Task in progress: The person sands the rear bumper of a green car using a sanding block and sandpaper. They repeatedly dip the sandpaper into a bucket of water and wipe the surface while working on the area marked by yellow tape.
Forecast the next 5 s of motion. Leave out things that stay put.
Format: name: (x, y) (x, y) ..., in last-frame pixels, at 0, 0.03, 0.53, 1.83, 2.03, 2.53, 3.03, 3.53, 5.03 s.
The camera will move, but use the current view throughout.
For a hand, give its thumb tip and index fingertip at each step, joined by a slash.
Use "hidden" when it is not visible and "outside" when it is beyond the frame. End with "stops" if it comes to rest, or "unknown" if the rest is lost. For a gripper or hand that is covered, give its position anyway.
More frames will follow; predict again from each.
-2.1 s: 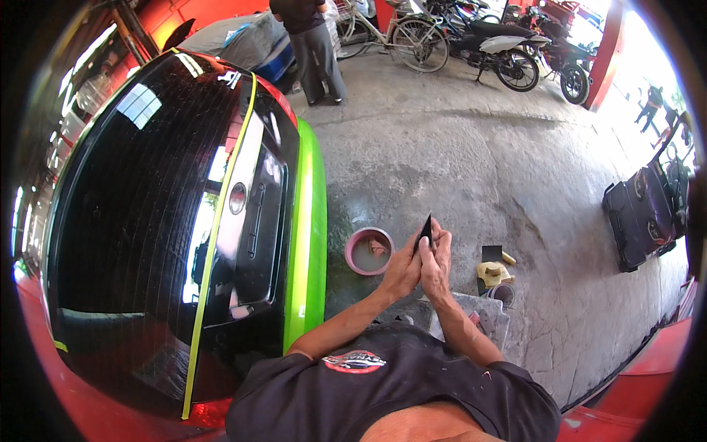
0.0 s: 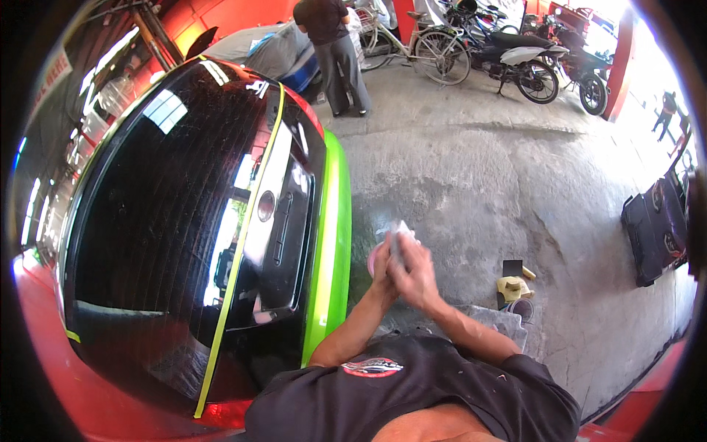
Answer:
flat metal putty spreader: (402, 232) (397, 237) (399, 241) (413, 239) (424, 246) (414, 235) (449, 264) (418, 264) (424, 240)
flat metal putty spreader: (394, 250) (385, 262) (387, 265) (406, 262) (423, 263) (426, 258) (458, 278) (496, 266) (426, 285)
left hand: (383, 236)/(409, 237) (377, 234)/(406, 235) (387, 228)/(408, 231) (390, 236)/(422, 246) (413, 249)/(427, 255) (412, 241)/(419, 257) (451, 277)/(447, 250) (418, 253)/(425, 254) (415, 225)/(429, 220)
right hand: (391, 268)/(399, 240) (384, 278)/(389, 249) (383, 294)/(389, 259) (410, 275)/(418, 252) (422, 274)/(429, 256) (429, 270)/(424, 271) (447, 262)/(436, 268) (492, 279)/(500, 273) (424, 295)/(424, 266)

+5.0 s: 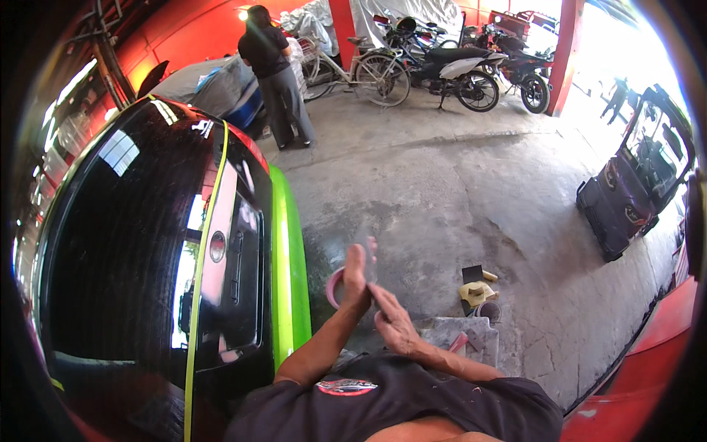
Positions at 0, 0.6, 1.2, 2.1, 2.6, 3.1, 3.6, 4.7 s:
flat metal putty spreader: (370, 262) (333, 297) (362, 293) (442, 378) (457, 384) (459, 367) (440, 349) (370, 305)
flat metal putty spreader: (378, 305) (457, 406) outside (532, 420) (556, 425) outside (460, 393) (379, 304)
worn gray plastic chair: (462, 340) (462, 340) (458, 388) (506, 400) (510, 407) (518, 423) (529, 429) (529, 429)
left hand: (359, 249)/(373, 243) (318, 284)/(327, 281) (362, 275)/(363, 280) (449, 370)/(437, 372) (465, 376)/(453, 378) (459, 358)/(454, 362) (436, 350)/(418, 348) (369, 312)/(382, 304)
right hand: (377, 315)/(372, 287) (388, 314)/(390, 306) outside (537, 416)/(528, 428) (564, 422)/(557, 429) outside (463, 410)/(459, 401) (382, 319)/(392, 293)

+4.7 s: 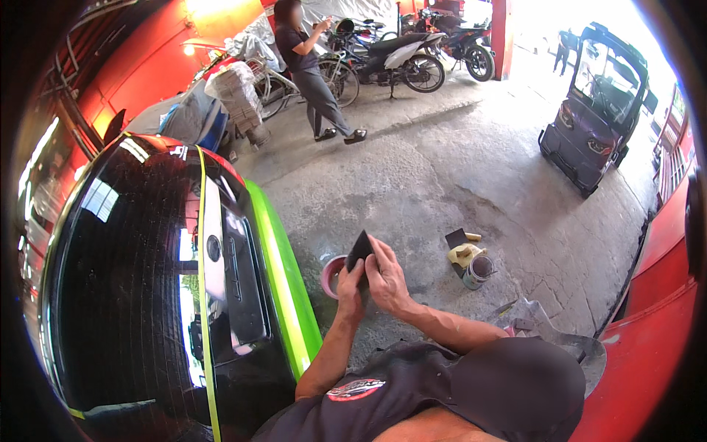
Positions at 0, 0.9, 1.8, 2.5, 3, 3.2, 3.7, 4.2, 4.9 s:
flat metal putty spreader: (357, 256) (367, 273) (382, 282) (357, 283) (377, 267) (373, 272) (361, 285) (364, 269) (369, 279)
flat metal putty spreader: (363, 250) (416, 315) (370, 327) (377, 276) (378, 280) (390, 271) (400, 263) (381, 282) (385, 273)
left hand: (357, 262)/(367, 254) (361, 271)/(365, 274) (359, 262)/(395, 268) (366, 275)/(369, 270) (361, 269)/(385, 266) (390, 278)/(400, 284) (366, 296)/(355, 277) (361, 278)/(368, 273) (376, 274)/(386, 273)
right hand: (370, 261)/(372, 239) (409, 302)/(402, 294) (376, 340)/(366, 308) (378, 295)/(382, 272) (381, 294)/(384, 271) (396, 269)/(404, 253) (411, 248)/(409, 246) (379, 286)/(381, 261) (390, 271)/(392, 256)

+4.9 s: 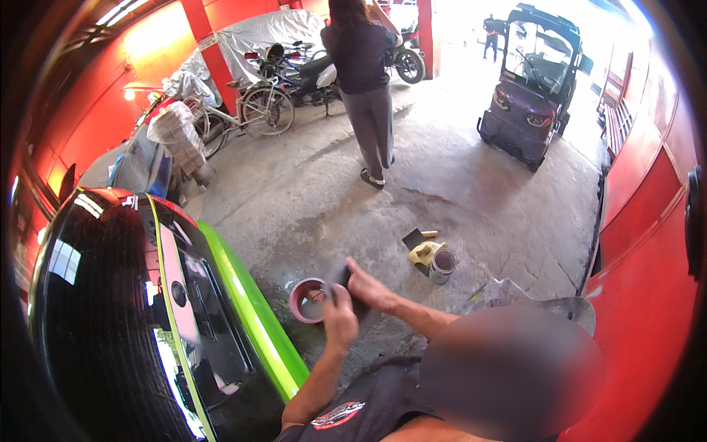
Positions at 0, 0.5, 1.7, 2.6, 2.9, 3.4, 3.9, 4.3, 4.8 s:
flat metal putty spreader: (330, 292) (323, 275) (345, 293) (342, 281) (349, 289) (314, 295) (311, 325) (337, 378) (247, 344)
flat metal putty spreader: (346, 283) (344, 290) (338, 337) (337, 299) (352, 280) (357, 294) (368, 306) (329, 295) (235, 254)
left hand: (335, 285)/(346, 283) (323, 280)/(331, 281) (319, 281)/(354, 277) (310, 288)/(340, 279) (345, 289)/(358, 283) (323, 303)/(309, 287) (296, 327)/(311, 329) (319, 377)/(343, 377) (225, 355)/(232, 345)
right hand: (349, 280)/(349, 266) (343, 302)/(342, 272) (351, 352)/(329, 324) (339, 316)/(341, 289) (352, 292)/(354, 274) (360, 272)/(355, 281) (368, 299)/(365, 297) (331, 292)/(326, 291) (229, 258)/(231, 258)

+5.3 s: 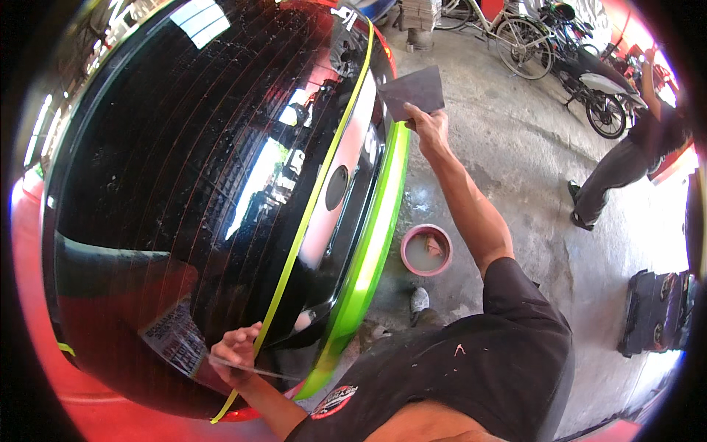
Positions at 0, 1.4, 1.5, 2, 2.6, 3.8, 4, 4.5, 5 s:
flat metal putty spreader: (252, 368) (245, 372) (260, 383) (254, 418) (263, 404) (366, 380) (372, 407) (431, 402) (488, 426)
flat metal putty spreader: (412, 93) (390, 123) (385, 146) (370, 220) (353, 265) (387, 432) (427, 414) outside (484, 431)
left hand: (216, 365)/(240, 366) (216, 374)/(244, 346) (226, 387)/(248, 356) (219, 419)/(233, 397) (229, 406)/(240, 382) (361, 384)/(372, 375) (362, 403)/(374, 391) (418, 406)/(446, 381) (485, 440)/(489, 420)
right hand: (407, 105)/(408, 114) (385, 131)/(387, 128) (379, 157)/(381, 153) (361, 235)/(364, 228) (348, 284)/(351, 276) (395, 440)/(377, 439) (438, 418)/(429, 408) outside/(431, 431) (486, 434)/(500, 420)

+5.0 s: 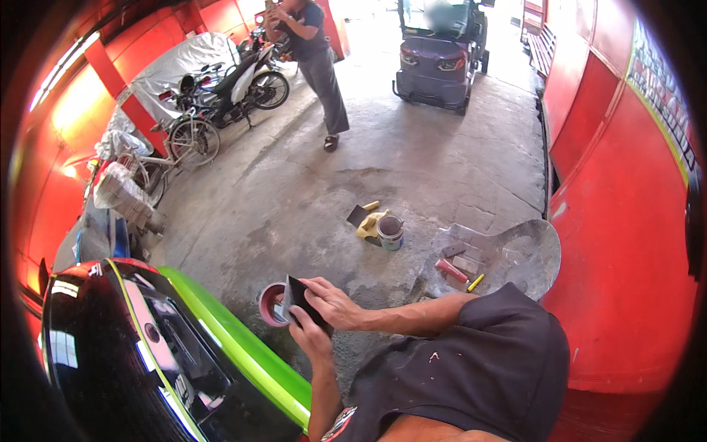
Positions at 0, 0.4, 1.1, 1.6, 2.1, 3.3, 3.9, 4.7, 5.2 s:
flat metal putty spreader: (289, 301) (293, 328) (304, 311) (304, 306) (295, 318) (300, 335) (296, 345) (295, 373) (278, 326)
flat metal putty spreader: (308, 304) (324, 300) (304, 304) (308, 348) (327, 263) (323, 289) (333, 296) (346, 304) (296, 343)
left hand: (297, 306)/(303, 297) (300, 329)/(288, 315) (276, 305)/(276, 293) (268, 309)/(298, 287) (284, 316)/(283, 309) (317, 333)/(293, 320) (292, 346)/(302, 335) (285, 379)/(283, 372) (280, 340)/(277, 324)
right hand: (309, 302)/(303, 286) (318, 282)/(318, 289) (323, 309)/(310, 294) (331, 360)/(296, 339) (322, 281)/(322, 268) (316, 280)/(316, 288) (336, 312)/(325, 309) (356, 302)/(333, 309) (308, 344)/(285, 330)

